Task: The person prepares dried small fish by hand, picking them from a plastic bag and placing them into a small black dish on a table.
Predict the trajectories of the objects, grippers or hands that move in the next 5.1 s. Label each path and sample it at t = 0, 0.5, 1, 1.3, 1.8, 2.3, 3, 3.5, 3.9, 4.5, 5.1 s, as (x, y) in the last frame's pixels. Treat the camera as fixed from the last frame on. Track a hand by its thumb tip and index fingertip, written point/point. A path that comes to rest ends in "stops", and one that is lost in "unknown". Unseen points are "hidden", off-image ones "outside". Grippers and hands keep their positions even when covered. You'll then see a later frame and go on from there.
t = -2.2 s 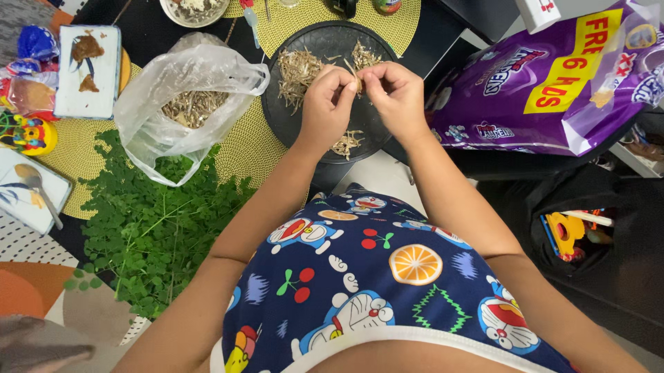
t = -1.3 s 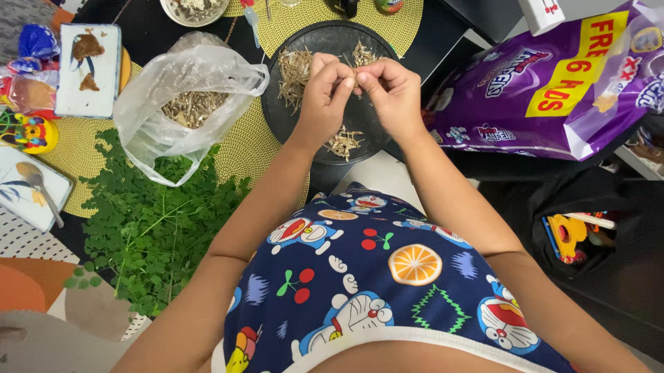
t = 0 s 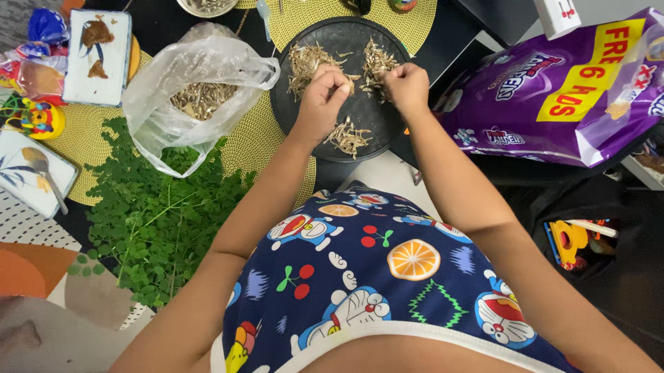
left hand: (348, 89)/(348, 90) (340, 90)/(338, 91) (309, 85)/(303, 81) (308, 79)/(306, 68) (355, 91)/(354, 88) (351, 92)/(347, 89) (355, 88)/(349, 88) (358, 85)/(354, 87) (355, 80)/(352, 82) (353, 77)/(352, 76) (338, 66)/(341, 66)
right hand: (384, 74)/(391, 85) (350, 81)/(351, 81) (364, 75)/(366, 77) (366, 82)/(363, 83) (373, 69)/(369, 65) (368, 85)/(364, 80) (366, 75)/(364, 72) (367, 69)/(368, 67) (364, 68)/(366, 67) (357, 77)/(363, 77) (370, 63)/(374, 63)

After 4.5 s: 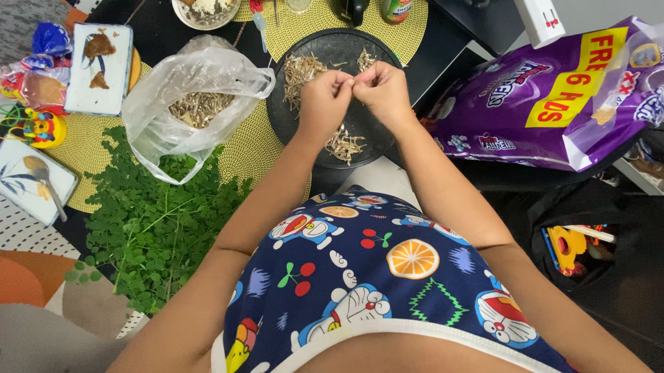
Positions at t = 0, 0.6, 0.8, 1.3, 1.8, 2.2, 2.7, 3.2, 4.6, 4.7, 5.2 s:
left hand: (349, 81)/(348, 80) (334, 71)/(338, 72) (327, 71)/(331, 71) (292, 85)/(294, 85) (304, 92)/(302, 87) (306, 86)/(307, 86) (317, 85)/(321, 86) (323, 89)/(324, 91) (298, 93)/(300, 93) (305, 94)/(306, 95) (340, 129)/(335, 118)
right hand: (353, 82)/(359, 81) (365, 69)/(369, 68) (357, 70)/(359, 69) (329, 92)/(331, 85) (354, 113)/(351, 103) (326, 81)/(321, 76) (330, 94)/(332, 92) (335, 99)/(336, 95) (321, 78)/(316, 72) (314, 100)/(312, 92) (380, 83)/(389, 66)

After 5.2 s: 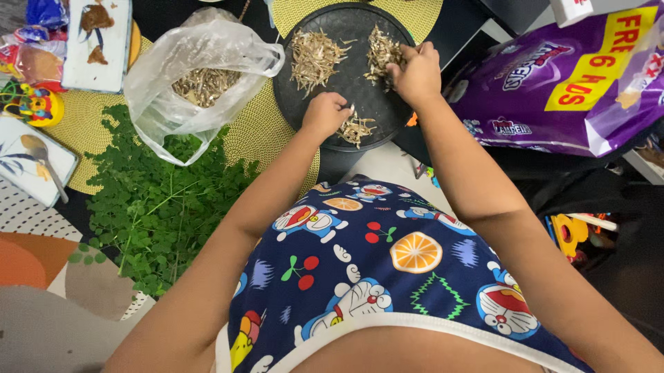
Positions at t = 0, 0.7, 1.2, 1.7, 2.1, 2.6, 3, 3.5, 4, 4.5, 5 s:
small dried fish: (351, 110) (349, 109) (357, 103) (369, 95) (360, 90) hidden hidden hidden hidden hidden hidden
small dried fish: hidden hidden hidden hidden hidden hidden (347, 125) (344, 112) (352, 108) hidden hidden
left hand: (348, 115)/(342, 103) (346, 112)/(342, 106) (354, 109)/(350, 105) (367, 100)/(366, 100) (355, 100)/(359, 96) (330, 91)/(327, 79) (320, 104)/(318, 91) (338, 107)/(339, 108) (347, 113)/(345, 110) (314, 90)/(313, 87) (332, 121)/(333, 123)
right hand: (391, 67)/(401, 49) (362, 113)/(359, 108) (367, 100)/(366, 99) (389, 74)/(383, 80) (384, 79)/(387, 79) (360, 88)/(359, 86) (350, 125)/(348, 123) (351, 112)/(351, 107) (356, 106)/(357, 107) (399, 80)/(402, 79) (365, 94)/(365, 92)

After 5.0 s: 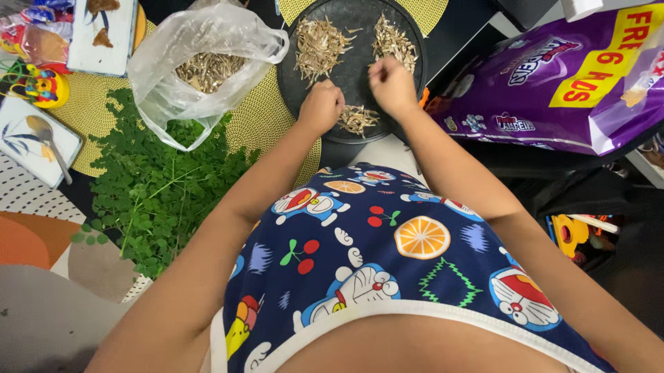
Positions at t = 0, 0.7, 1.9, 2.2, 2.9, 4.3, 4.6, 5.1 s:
small dried fish: hidden (342, 80) (367, 84) (344, 86) hidden hidden hidden hidden
small dried fish: hidden hidden hidden hidden (355, 97) (359, 75) hidden hidden
left hand: (339, 102)/(340, 104) (347, 86)/(347, 88) (361, 88)/(364, 89) (339, 97)/(341, 93) (339, 112)/(338, 111) (355, 87)/(356, 86) (329, 71)/(327, 67) (353, 99)/(348, 87)
right hand: (374, 74)/(374, 72) (355, 101)/(354, 85) (374, 77)/(372, 80) (404, 50)/(411, 50) (361, 94)/(360, 88) (403, 61)/(403, 59) (386, 71)/(382, 71) (357, 98)/(358, 93)

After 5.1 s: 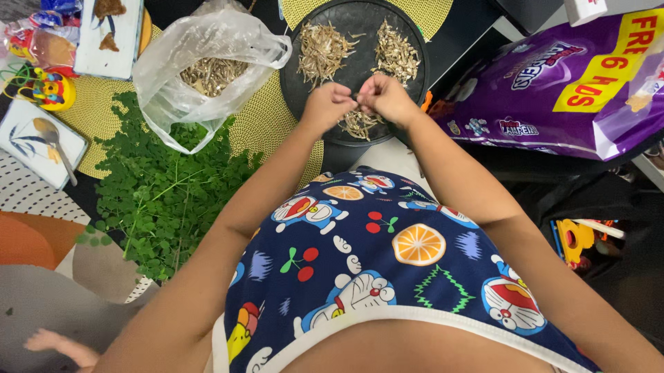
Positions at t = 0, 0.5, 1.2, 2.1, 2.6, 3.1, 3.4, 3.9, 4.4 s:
small dried fish: hidden hidden hidden (359, 112) (361, 100) (354, 91) hidden hidden hidden
small dried fish: hidden hidden hidden hidden hidden hidden hidden (369, 108) (359, 95)
left hand: (354, 104)/(349, 92) (356, 104)/(354, 102) (357, 94)/(357, 95) (351, 101)/(352, 90) (357, 103)/(354, 100) (353, 97)/(352, 96) (319, 63)/(322, 58) (351, 97)/(350, 86) (354, 96)/(352, 95)
right hand: (357, 103)/(359, 97) (362, 95)/(364, 90) (370, 74)/(368, 82) (364, 117)/(361, 112) (366, 99)/(367, 97) (396, 67)/(395, 67) (405, 58)/(406, 59) (371, 112)/(376, 109) (366, 95)/(367, 93)

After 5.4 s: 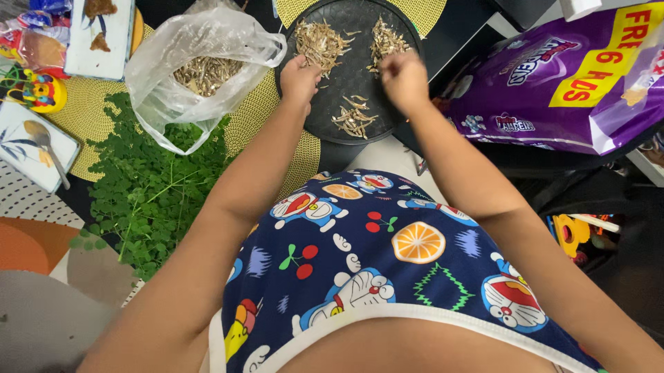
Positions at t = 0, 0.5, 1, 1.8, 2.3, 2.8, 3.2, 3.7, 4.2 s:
small dried fish: (354, 103) (352, 100) (350, 97) (357, 96) (360, 77) (355, 72) (357, 70) (358, 63) (354, 64)
left hand: (319, 68)/(307, 59) (349, 96)/(349, 84) (316, 66)/(311, 50) (352, 100)/(354, 104) (352, 84)/(351, 81) (349, 76)/(348, 74) (351, 76)/(347, 72) (355, 66)/(354, 64) (344, 61)/(346, 62)
right hand: (390, 72)/(391, 61) (367, 94)/(366, 92) (362, 105)/(362, 100) (370, 81)/(369, 83) (381, 68)/(377, 64) (365, 69)/(361, 68) (364, 65)/(362, 66) (361, 69)/(362, 67) (361, 67)/(361, 62)

